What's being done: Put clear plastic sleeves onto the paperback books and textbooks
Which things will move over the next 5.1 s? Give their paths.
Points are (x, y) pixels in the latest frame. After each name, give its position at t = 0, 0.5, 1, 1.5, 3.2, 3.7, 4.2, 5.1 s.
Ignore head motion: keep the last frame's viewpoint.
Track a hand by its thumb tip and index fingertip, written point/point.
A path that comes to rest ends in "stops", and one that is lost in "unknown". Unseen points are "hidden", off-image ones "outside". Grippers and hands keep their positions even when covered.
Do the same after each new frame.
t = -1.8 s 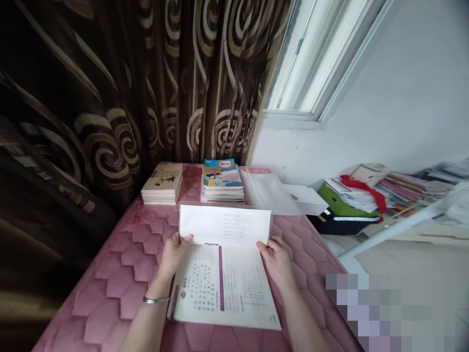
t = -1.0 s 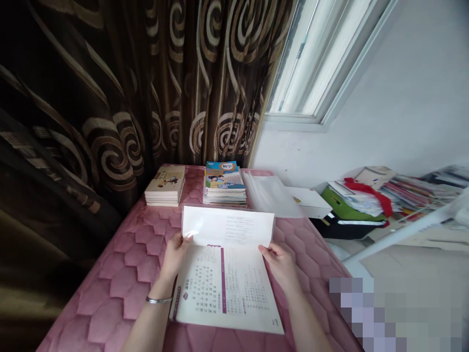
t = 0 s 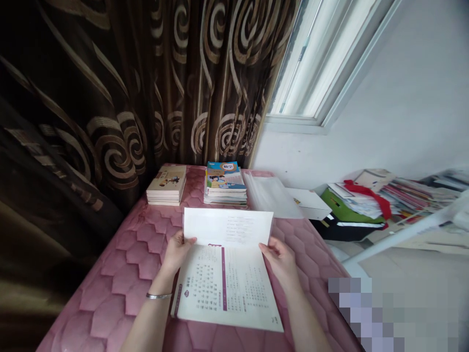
green and cream paperback in clear sleeve: (228, 271) (226, 269) (225, 284) (228, 281) (225, 282) (226, 282) (229, 250) (218, 246)
left hand: (197, 237)/(194, 233) (197, 238)/(193, 236) (181, 232)/(184, 226) (211, 271)/(217, 253) unknown
right hand: (262, 244)/(264, 240) (245, 216)/(243, 210) (249, 254)/(248, 261) (249, 319)/(238, 317) (216, 253)/(214, 242) (216, 249)/(221, 245) (236, 225)/(238, 225) (237, 228)/(239, 226)

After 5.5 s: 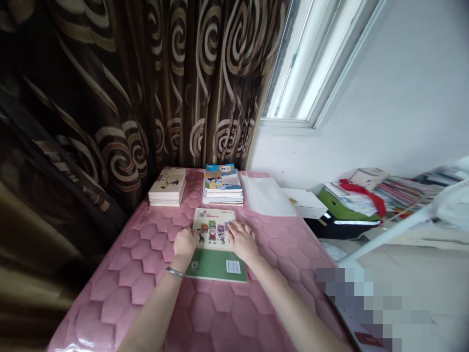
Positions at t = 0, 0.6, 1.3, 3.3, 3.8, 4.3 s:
left hand: (193, 231)/(191, 234) (203, 236)/(207, 226) (218, 253)/(214, 234) unknown
right hand: (229, 232)/(228, 223) (231, 235)/(232, 223) (237, 251)/(237, 236) (243, 246)/(236, 234) (247, 248)/(236, 234) (247, 250)/(237, 236)

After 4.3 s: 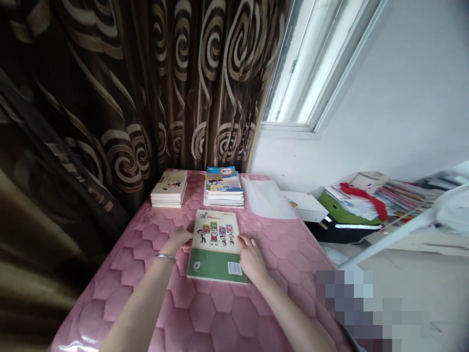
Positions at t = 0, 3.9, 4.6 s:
right hand: (247, 252)/(237, 237) (240, 223)/(239, 225) (239, 233)/(235, 222)

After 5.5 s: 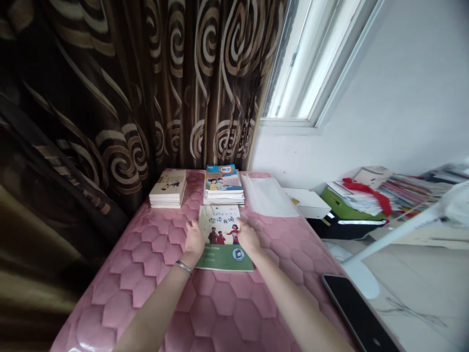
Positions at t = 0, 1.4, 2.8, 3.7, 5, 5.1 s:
green and cream paperback in clear sleeve: (222, 236) (220, 237) (220, 238) (221, 238) (218, 240) (215, 249)
left hand: (207, 230)/(205, 221) (200, 247)/(205, 234) (198, 270)/(198, 273) (195, 271)/(198, 272) (198, 252)/(197, 245) (192, 250)/(193, 243)
right hand: (242, 232)/(236, 219) (240, 232)/(235, 219) (243, 272)/(237, 272) (252, 272)/(243, 270) (235, 225)/(233, 217) unknown

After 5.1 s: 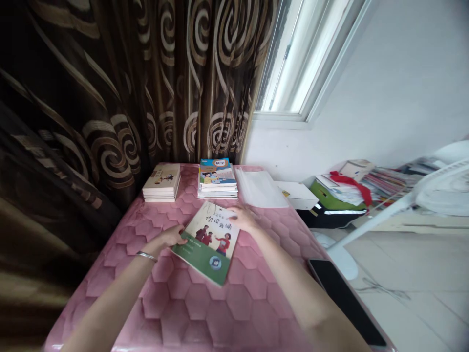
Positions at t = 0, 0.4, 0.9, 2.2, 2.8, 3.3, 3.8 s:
green and cream paperback in clear sleeve: (209, 240) (211, 221) stops
left hand: (187, 241)/(188, 235) (193, 206)/(196, 200) (182, 220)/(180, 216) (192, 243)/(190, 246) (182, 242)/(183, 247) (178, 243)/(184, 245) (181, 243)/(184, 243)

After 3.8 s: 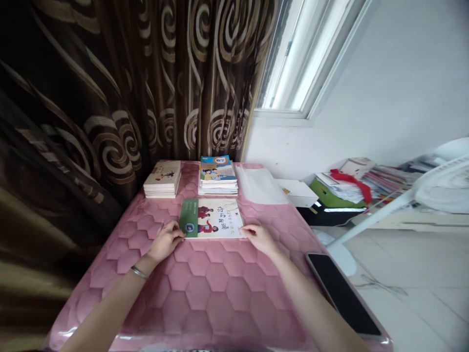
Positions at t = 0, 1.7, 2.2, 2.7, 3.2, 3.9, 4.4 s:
green and cream paperback in clear sleeve: (210, 218) (222, 237) (216, 221) stops
left hand: (181, 238)/(184, 238) (198, 222)/(200, 218) (204, 215)/(204, 213) (197, 230)/(200, 222) (195, 241)/(200, 234) (206, 251)/(207, 255) (193, 250)/(192, 255)
right hand: (244, 228)/(239, 229) (243, 244)/(246, 243) (235, 228)/(236, 231) unknown

